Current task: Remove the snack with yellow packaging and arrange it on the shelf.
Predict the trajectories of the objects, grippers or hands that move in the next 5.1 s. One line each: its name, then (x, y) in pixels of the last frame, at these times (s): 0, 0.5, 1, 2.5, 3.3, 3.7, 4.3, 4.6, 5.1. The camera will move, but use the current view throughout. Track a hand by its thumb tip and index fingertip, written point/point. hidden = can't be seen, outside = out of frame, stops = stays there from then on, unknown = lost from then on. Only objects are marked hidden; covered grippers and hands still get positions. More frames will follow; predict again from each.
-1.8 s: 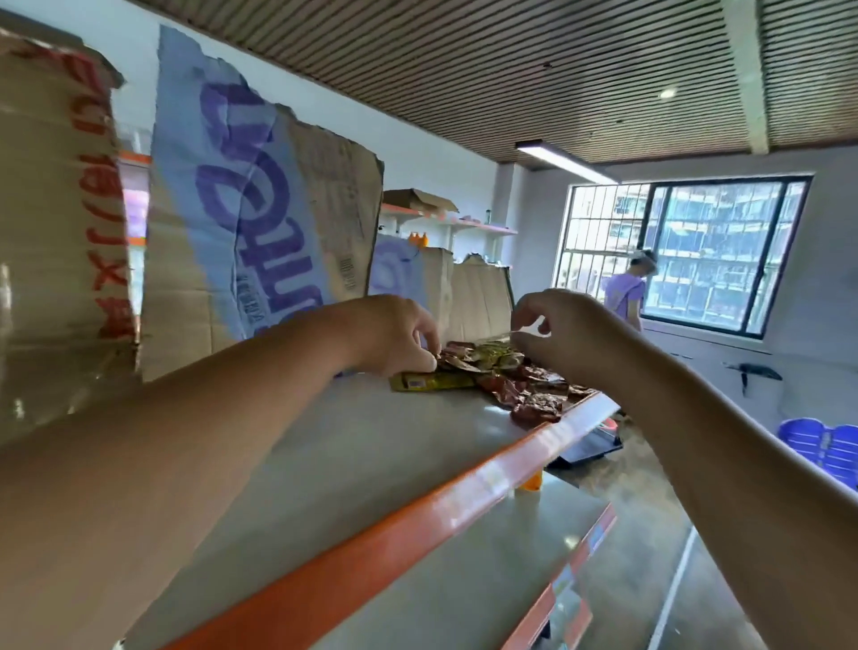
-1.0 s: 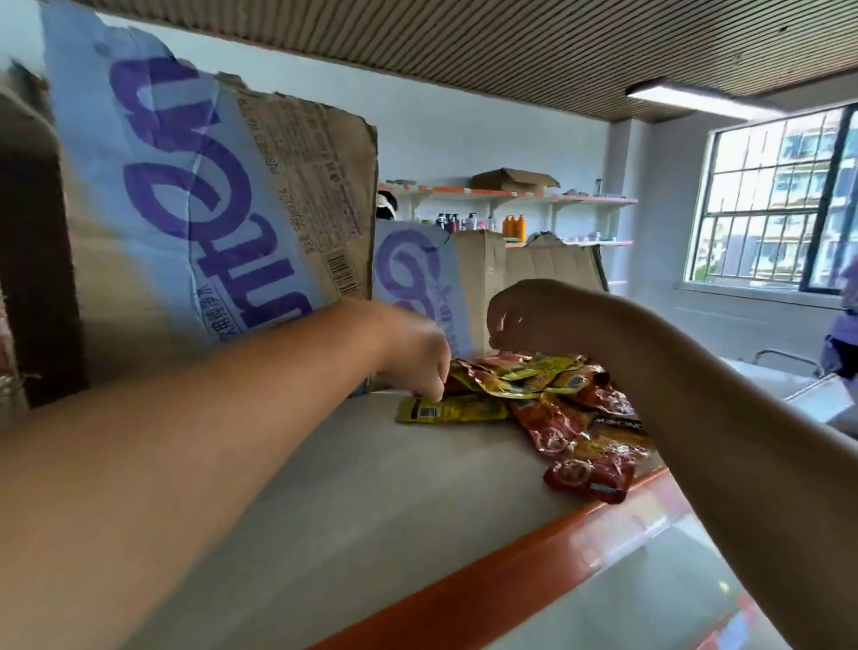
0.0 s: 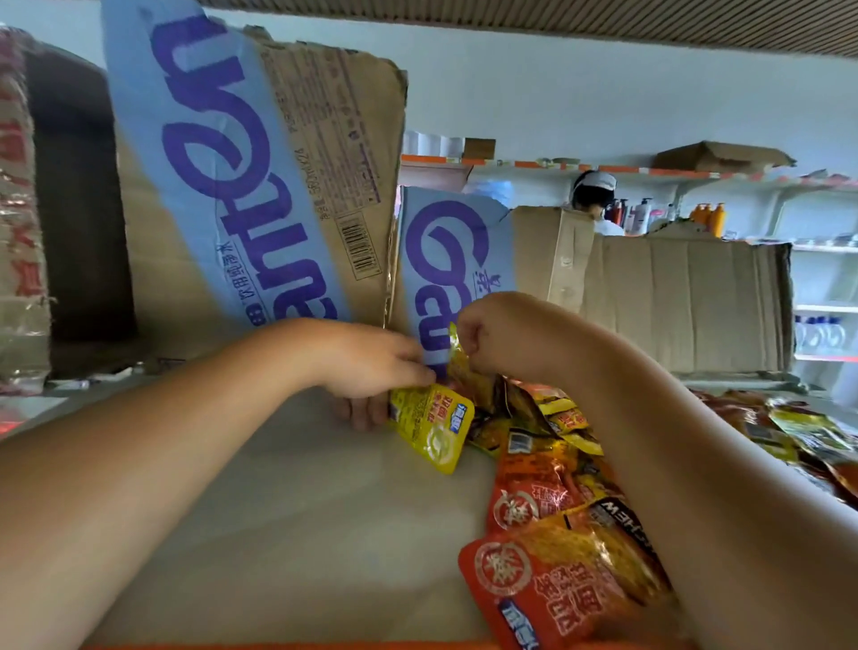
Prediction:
yellow Konchew snack packet: (432, 422) (346, 432) (332, 436) (285, 424) (136, 494) outside outside outside outside
yellow Konchew snack packet: (475, 377) (480, 421) (450, 443) (411, 483) (333, 525) (320, 552) outside outside outside
left hand: (430, 374)/(413, 395) (379, 426)/(365, 409) (367, 450)/(352, 417) (316, 441)/(311, 416) (160, 519)/(175, 471) outside outside outside outside
right hand: (470, 352)/(466, 354) (490, 393)/(483, 398) (433, 464)/(430, 415) (387, 527)/(388, 459) (267, 511)/(303, 490) (177, 544)/(243, 484) outside outside outside

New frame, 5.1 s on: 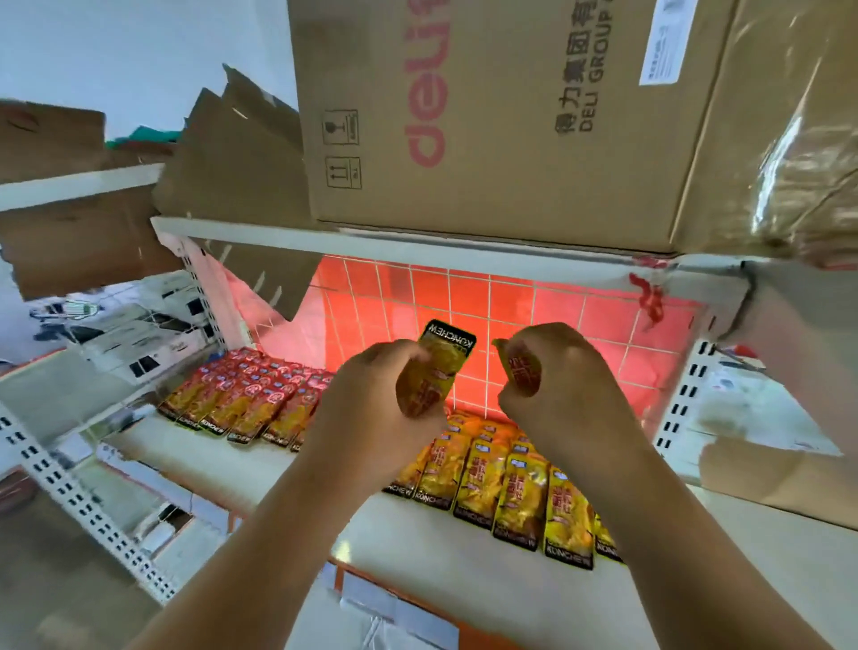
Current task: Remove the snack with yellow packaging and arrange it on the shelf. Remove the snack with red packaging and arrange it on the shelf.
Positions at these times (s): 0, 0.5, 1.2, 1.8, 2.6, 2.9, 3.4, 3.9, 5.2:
yellow Konchew snack packet: (432, 371) (500, 470) (505, 571) (470, 575) (468, 546) (474, 547) (462, 518) (445, 470) (391, 461)
yellow Konchew snack packet: (523, 369) (579, 478) (588, 599) (589, 612) (588, 622) (624, 546) (618, 517) (619, 516) (589, 509)
left hand: (443, 408)/(436, 365) (485, 495)/(509, 463) (479, 568)/(524, 556) (455, 566)/(515, 584) (465, 611)/(473, 573) (470, 599)/(466, 561) (460, 555)/(453, 522) (455, 503)/(441, 477) (507, 366)/(516, 333)
right hand: (513, 391)/(511, 377) (570, 496)/(564, 462) (566, 601)/(599, 578) (602, 636)/(576, 574) outside/(589, 597) (599, 541)/(634, 545) (597, 510)/(636, 526) (613, 520)/(637, 543) (534, 364)/(560, 347)

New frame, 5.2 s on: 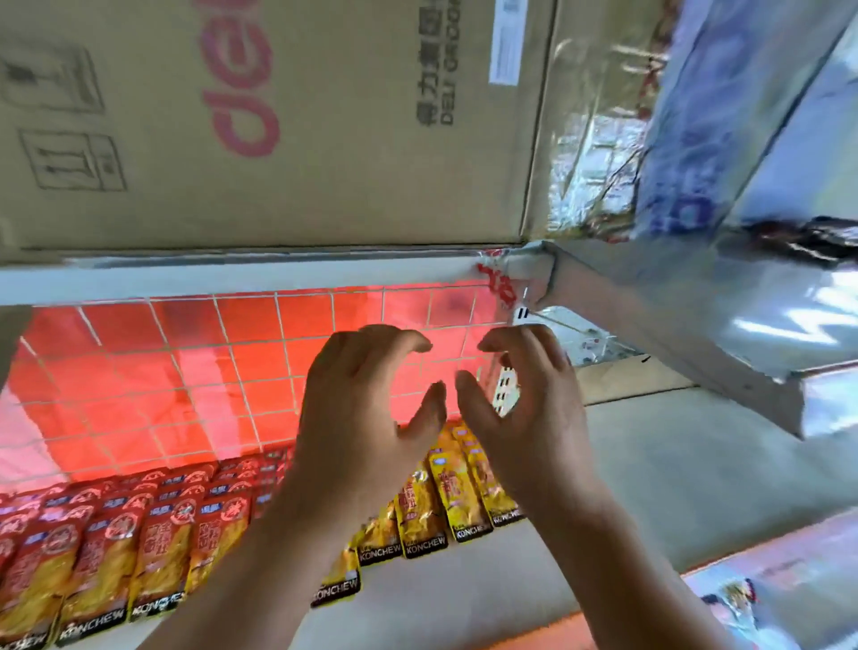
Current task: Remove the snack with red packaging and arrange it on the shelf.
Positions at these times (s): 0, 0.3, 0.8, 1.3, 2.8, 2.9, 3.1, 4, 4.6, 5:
red Konchew snack packet: hidden hidden hidden (841, 243) (855, 263) (857, 257) outside outside hidden hidden
left hand: (435, 387)/(424, 348) (645, 306)/(633, 262) outside (832, 229)/(800, 234) (845, 284)/(814, 257) (839, 281)/(815, 253) (845, 250)/(822, 226) (830, 231)/(850, 167) unknown
right hand: (463, 376)/(474, 350) (713, 270)/(731, 227) outside outside/(845, 207) outside/(854, 257) (855, 273)/(855, 251) outside outside unknown

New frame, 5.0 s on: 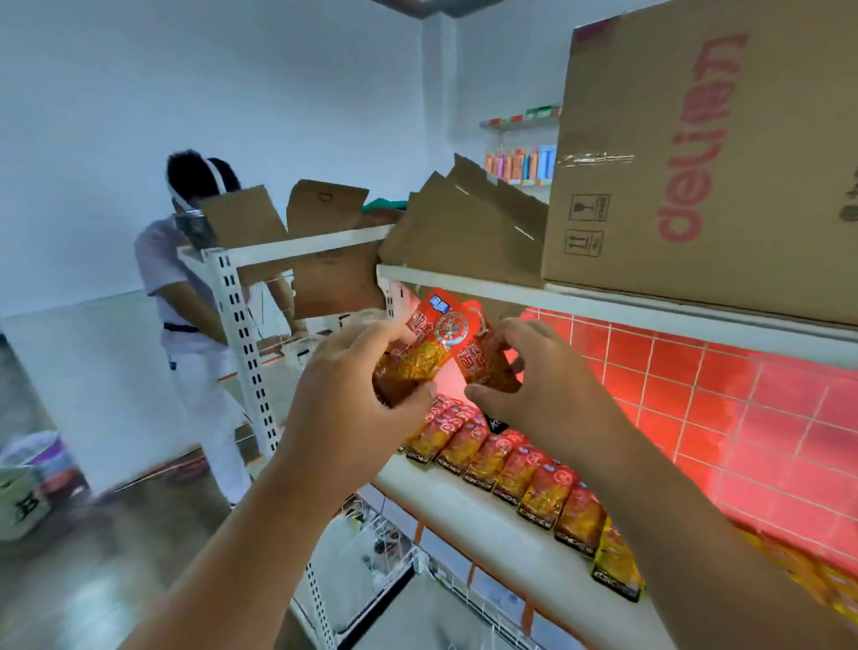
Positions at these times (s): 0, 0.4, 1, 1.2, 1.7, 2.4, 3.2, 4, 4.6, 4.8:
red Konchew snack packet: (424, 348) (446, 325) (460, 431) (461, 435) (460, 451) (453, 447) (469, 444) hidden hidden hidden
red Konchew snack packet: (485, 369) (506, 343) (499, 452) (491, 462) (481, 464) (479, 462) (488, 440) hidden hidden hidden
left hand: (434, 383)/(414, 338) (453, 350)/(440, 323) (464, 451)/(454, 429) (464, 452)/(460, 435) (464, 468)/(460, 447) (451, 466)/(461, 450) (482, 431)/(489, 415) outside unknown
right hand: (462, 389)/(483, 357) (489, 364)/(505, 339) (486, 460)/(505, 442) (475, 467)/(500, 447) (462, 456)/(492, 461) (457, 451)/(497, 448) (483, 420)/(500, 419) outside unknown

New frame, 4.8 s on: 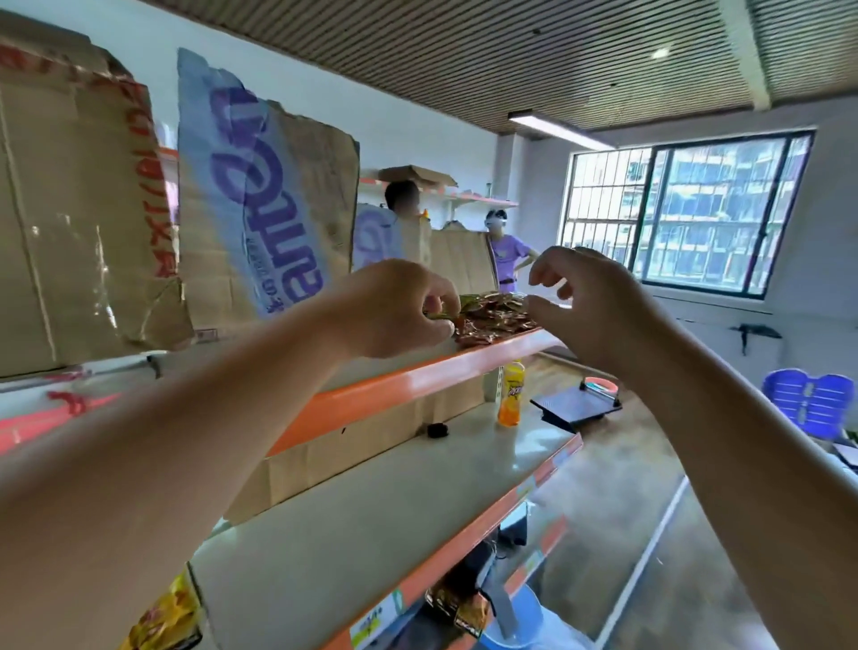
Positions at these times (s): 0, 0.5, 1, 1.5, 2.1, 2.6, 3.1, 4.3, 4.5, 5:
red Konchew snack packet: hidden (481, 332) (473, 335) (421, 339) (370, 344) (371, 343) (376, 314) outside hidden outside
red Konchew snack packet: hidden hidden hidden (479, 331) (439, 332) (441, 328) (431, 298) outside outside outside
left hand: (450, 323)/(456, 309) (495, 307)/(490, 305) (480, 343)/(471, 333) (401, 335)/(433, 330) (394, 330)/(376, 328) (395, 343)/(380, 330) (380, 332)/(372, 319) outside unknown
right hand: (523, 304)/(531, 289) (512, 272)/(516, 265) (478, 276)/(489, 274) (453, 327)/(457, 319) (409, 306)/(414, 303) (432, 341)/(424, 326) (420, 313)/(420, 298) outside outside outside

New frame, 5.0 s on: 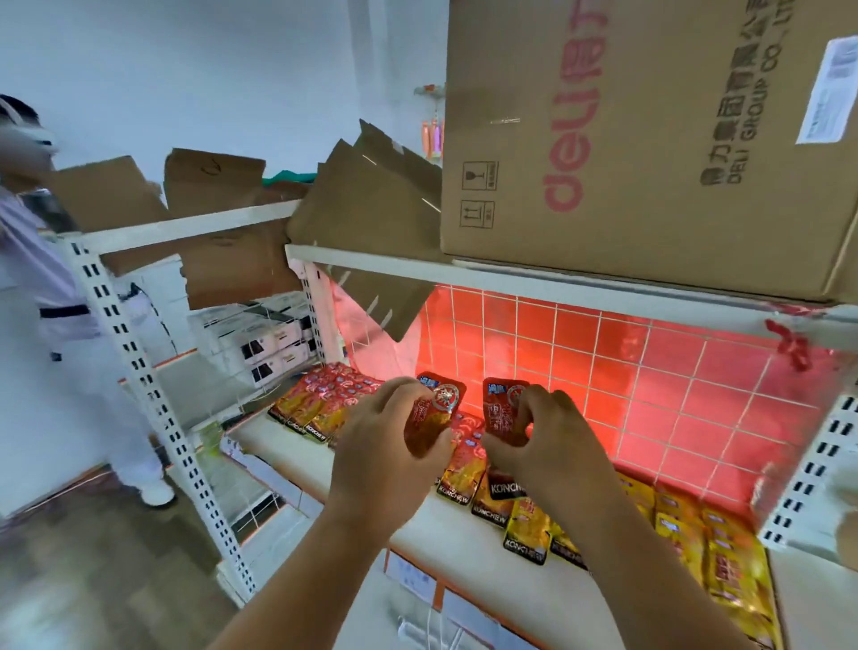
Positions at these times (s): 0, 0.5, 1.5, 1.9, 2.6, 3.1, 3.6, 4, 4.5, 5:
red Konchew snack packet: (430, 415) (447, 438) (437, 453) (433, 457) (430, 456) (446, 457) hidden hidden hidden hidden
red Konchew snack packet: (505, 429) (492, 451) (460, 474) (457, 471) (453, 468) (471, 456) hidden hidden hidden hidden
left hand: (451, 429)/(430, 392) (458, 447)/(446, 429) (440, 464)/(445, 445) (440, 469)/(448, 449) (436, 467)/(445, 448) (456, 439)/(465, 418) (614, 356)/(634, 301) unknown
right hand: (480, 431)/(514, 410) (474, 451)/(498, 438) (448, 466)/(471, 458) (443, 460)/(478, 445) (443, 456)/(475, 445) (463, 428)/(485, 414) (626, 331)/(664, 284) unknown

